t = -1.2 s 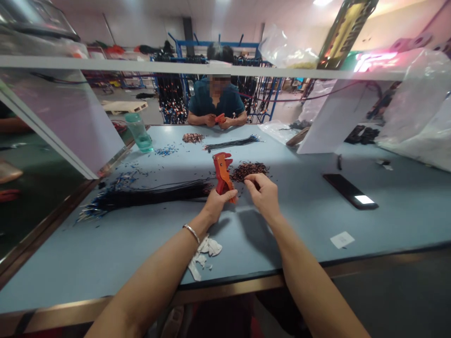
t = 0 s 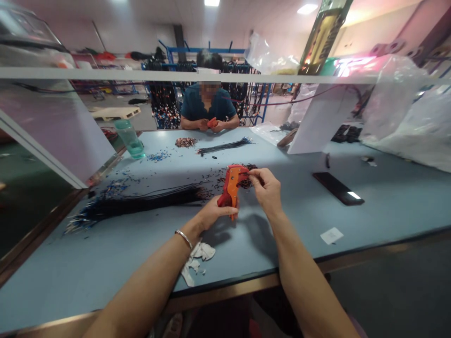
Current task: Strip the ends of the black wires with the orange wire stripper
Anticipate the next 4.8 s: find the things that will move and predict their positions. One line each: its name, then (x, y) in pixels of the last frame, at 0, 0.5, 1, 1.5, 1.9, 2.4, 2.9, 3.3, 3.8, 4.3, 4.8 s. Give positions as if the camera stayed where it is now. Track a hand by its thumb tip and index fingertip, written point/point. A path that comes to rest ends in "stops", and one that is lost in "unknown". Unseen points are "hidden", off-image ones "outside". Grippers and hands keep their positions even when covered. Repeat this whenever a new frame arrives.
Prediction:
left hand: (240, 211)/(239, 204) (240, 212)/(239, 207) (239, 210)/(239, 206) (240, 210)/(237, 206) (241, 208)/(234, 208) (242, 208)/(232, 210) (242, 206)/(229, 208) (242, 205)/(230, 209) (242, 210)/(236, 213) (240, 209)/(239, 209) (239, 209)/(241, 206)

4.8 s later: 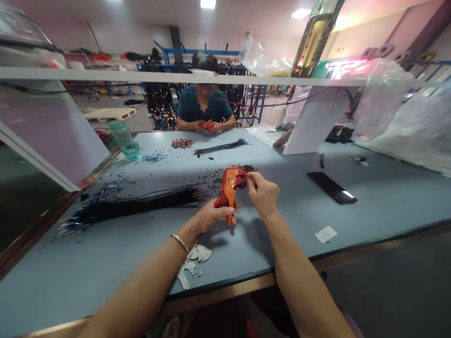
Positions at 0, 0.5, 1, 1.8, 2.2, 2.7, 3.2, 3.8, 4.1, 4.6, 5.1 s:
orange wire stripper: (230, 189) (230, 188) (230, 188) (230, 188) (229, 189) (229, 189) (229, 190) (229, 190) (227, 188) (213, 181) (226, 186)
left hand: (235, 210)/(237, 206) (233, 207)/(238, 197) (233, 207)/(237, 197) (234, 207)/(237, 200) (235, 207)/(235, 201) (236, 207)/(234, 202) (237, 209)/(233, 204) (237, 209)/(232, 206) (238, 209)/(229, 208) (227, 196)/(223, 189) (225, 200)/(224, 187)
right hand: (249, 177)/(245, 176) (249, 177)/(245, 177) (250, 176)/(247, 177) (250, 175)/(246, 177) (249, 176)/(246, 178) (249, 177)/(244, 178) (249, 178)/(245, 180) (248, 179)/(244, 179) (248, 180)/(244, 179) (249, 177)/(247, 176) (242, 181)/(241, 184)

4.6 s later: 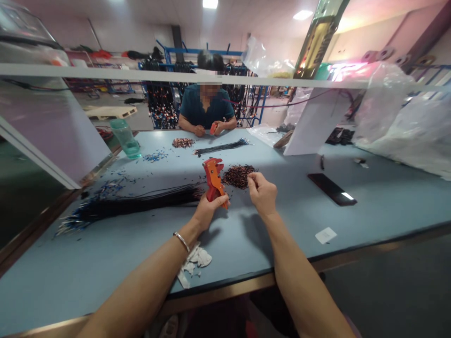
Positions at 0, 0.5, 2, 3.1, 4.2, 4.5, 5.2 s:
orange wire stripper: (214, 180) (228, 185) (239, 193) (240, 194) (238, 193) (236, 192) (221, 185)
left hand: (228, 196)/(224, 189) (226, 200)/(225, 187) (226, 204)/(227, 189) (224, 205)/(227, 191) (224, 206)/(224, 201) (228, 203)/(223, 200) (229, 201)/(230, 199)
right hand: (250, 178)/(248, 176) (243, 181)/(242, 185) (237, 194)/(238, 193) (241, 196)/(238, 194) (238, 194)/(235, 195) (236, 194)/(235, 194) (245, 181)/(243, 183)

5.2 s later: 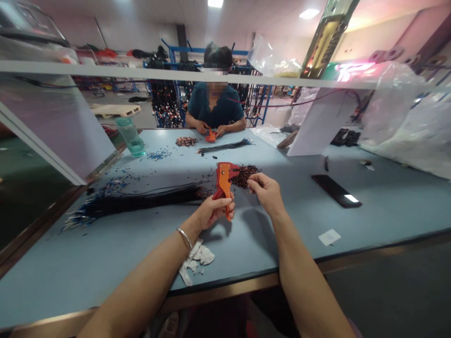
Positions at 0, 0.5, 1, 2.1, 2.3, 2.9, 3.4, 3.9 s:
orange wire stripper: (224, 184) (232, 189) (232, 188) (231, 188) (231, 188) (232, 189) (227, 185) (221, 180)
left hand: (232, 200)/(233, 198) (236, 209)/(239, 205) (235, 208)/(238, 205) (238, 209)/(234, 208) (238, 208)/(234, 208) (240, 210)/(235, 209) (239, 205)/(234, 204) (233, 198)/(227, 193)

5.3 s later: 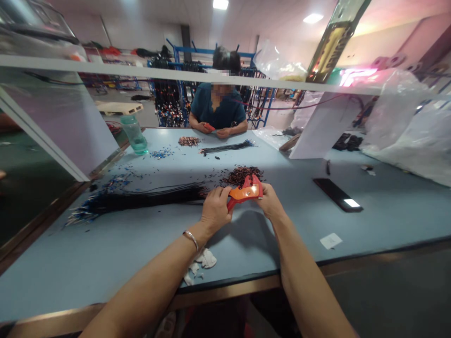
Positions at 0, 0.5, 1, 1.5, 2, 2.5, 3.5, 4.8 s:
orange wire stripper: (244, 193) (244, 193) (244, 193) (243, 193) (241, 192) (225, 183) (236, 190) (237, 190)
short black wire: hidden hidden hidden hidden hidden (242, 188) (253, 179) (255, 179)
left hand: (230, 204)/(232, 189) (230, 204)/(232, 190) (230, 205)/(232, 196) (229, 206)/(231, 199) (231, 203)/(228, 201) (234, 199)/(229, 197) (240, 211)/(243, 207) (241, 213)/(243, 208)
right hand: (247, 193)/(248, 196) (246, 193)/(248, 197) (246, 194)/(243, 194) (243, 194)/(241, 193) (240, 193)/(240, 194) (245, 189)/(241, 190) (255, 181)/(252, 180) (256, 181)/(252, 183)

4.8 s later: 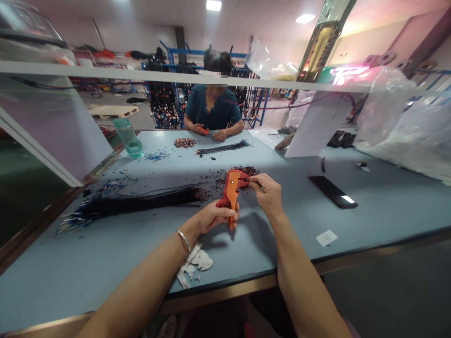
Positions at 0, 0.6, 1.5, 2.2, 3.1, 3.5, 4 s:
orange wire stripper: (232, 191) (231, 192) (232, 191) (225, 186) (221, 183) (232, 187) (239, 192)
short black wire: (249, 179) (250, 179) (250, 179) (249, 179) (241, 185) (243, 185) hidden
left hand: (236, 214)/(238, 209) (238, 214)/(234, 212) (240, 214)/(234, 212) (237, 204)/(232, 205) (232, 202)/(228, 196) (226, 205)/(228, 192) (227, 208)/(229, 192)
right hand: (251, 181)/(247, 183) (252, 182)/(248, 183) (251, 182)/(247, 183) (252, 181)/(248, 181) (242, 185)/(240, 188) (238, 187)/(238, 191) (240, 193)/(241, 192)

